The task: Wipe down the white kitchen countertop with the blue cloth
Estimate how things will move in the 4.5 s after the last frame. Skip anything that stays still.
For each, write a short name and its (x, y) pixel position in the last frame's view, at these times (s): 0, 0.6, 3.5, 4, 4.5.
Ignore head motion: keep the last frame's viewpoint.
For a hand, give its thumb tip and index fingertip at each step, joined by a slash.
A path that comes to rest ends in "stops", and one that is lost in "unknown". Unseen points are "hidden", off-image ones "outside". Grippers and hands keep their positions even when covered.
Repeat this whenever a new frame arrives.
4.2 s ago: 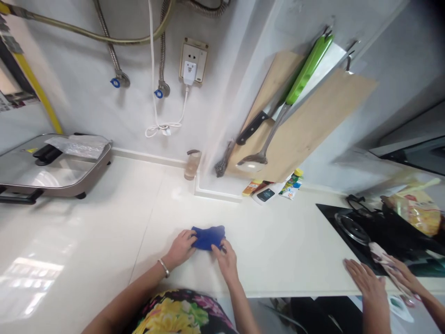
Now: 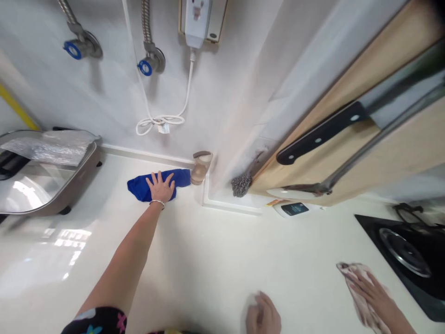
blue cloth: (159, 185) (162, 244) (126, 181) (178, 225) (226, 282)
left hand: (173, 182)/(171, 173) (177, 247)/(180, 233) (141, 180)/(139, 173) (191, 232)/(194, 221) (226, 303)/(247, 290)

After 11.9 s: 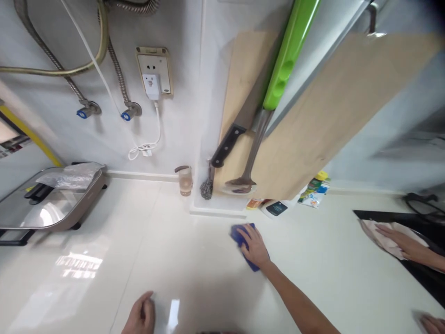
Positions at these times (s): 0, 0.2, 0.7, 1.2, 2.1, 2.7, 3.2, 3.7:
blue cloth: (247, 244) (273, 271) (287, 319) (213, 292) (219, 240) (256, 306) (205, 291) (204, 288)
left hand: (147, 300)/(147, 297) (148, 301)/(150, 297) (116, 270)/(119, 264) (113, 264)/(117, 261) (112, 263)/(116, 261) (112, 266)/(118, 261) (162, 269)/(169, 260) (205, 319)/(217, 304)
right hand: (245, 245)/(238, 231) (269, 267)/(267, 251) (275, 308)/(283, 291) (201, 290)/(206, 269) (212, 237)/(212, 224) (249, 292)/(260, 281) (227, 284)/(234, 269) (246, 316)/(250, 301)

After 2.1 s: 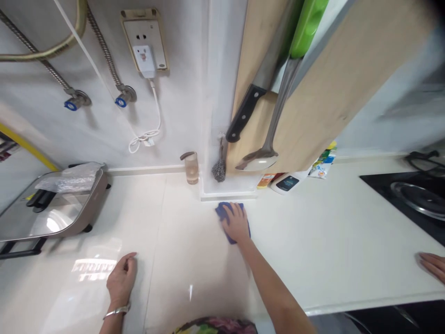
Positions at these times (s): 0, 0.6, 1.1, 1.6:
blue cloth: (234, 221) (281, 275) (228, 270) (227, 267)
left hand: (131, 259)/(134, 256) (132, 261)/(137, 255) (183, 256)/(188, 247) (233, 295)/(243, 279)
right hand: (226, 219)/(225, 206) (271, 263)/(281, 252) (250, 260)/(254, 245) (272, 286)/(273, 272)

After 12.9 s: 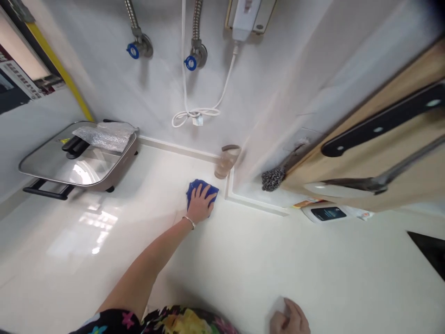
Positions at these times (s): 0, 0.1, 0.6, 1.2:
blue cloth: (202, 196) (204, 205) (211, 250) (186, 230)
left hand: (212, 203)/(216, 194) (215, 213)/(220, 204) (218, 269)/(228, 258) (193, 244)/(202, 232)

